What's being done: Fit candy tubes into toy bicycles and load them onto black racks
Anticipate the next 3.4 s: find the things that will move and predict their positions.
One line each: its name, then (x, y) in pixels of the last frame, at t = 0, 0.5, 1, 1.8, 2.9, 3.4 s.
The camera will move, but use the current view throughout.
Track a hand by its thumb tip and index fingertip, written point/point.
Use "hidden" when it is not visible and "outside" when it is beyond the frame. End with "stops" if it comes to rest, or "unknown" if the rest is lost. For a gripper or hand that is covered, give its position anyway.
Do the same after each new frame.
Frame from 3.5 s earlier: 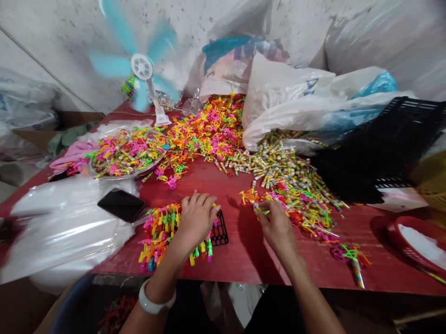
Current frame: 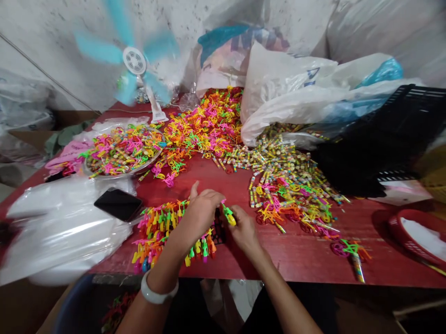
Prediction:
green and yellow toy bicycle with candy tube: (229, 215) (218, 213) hidden hidden hidden hidden
pink and yellow toy bicycle with candy tube: hidden hidden hidden (241, 209) (215, 246) (217, 242)
left hand: (215, 201)/(226, 205) (211, 205)/(218, 197) (220, 207)/(219, 199) (221, 207)/(219, 200) (222, 221)/(224, 206) (221, 221)/(222, 210)
right hand: (224, 217)/(223, 218) (218, 213)/(211, 210) (264, 193)/(265, 195) (230, 218)/(235, 216) (224, 247)/(209, 228) (267, 223)/(252, 211)

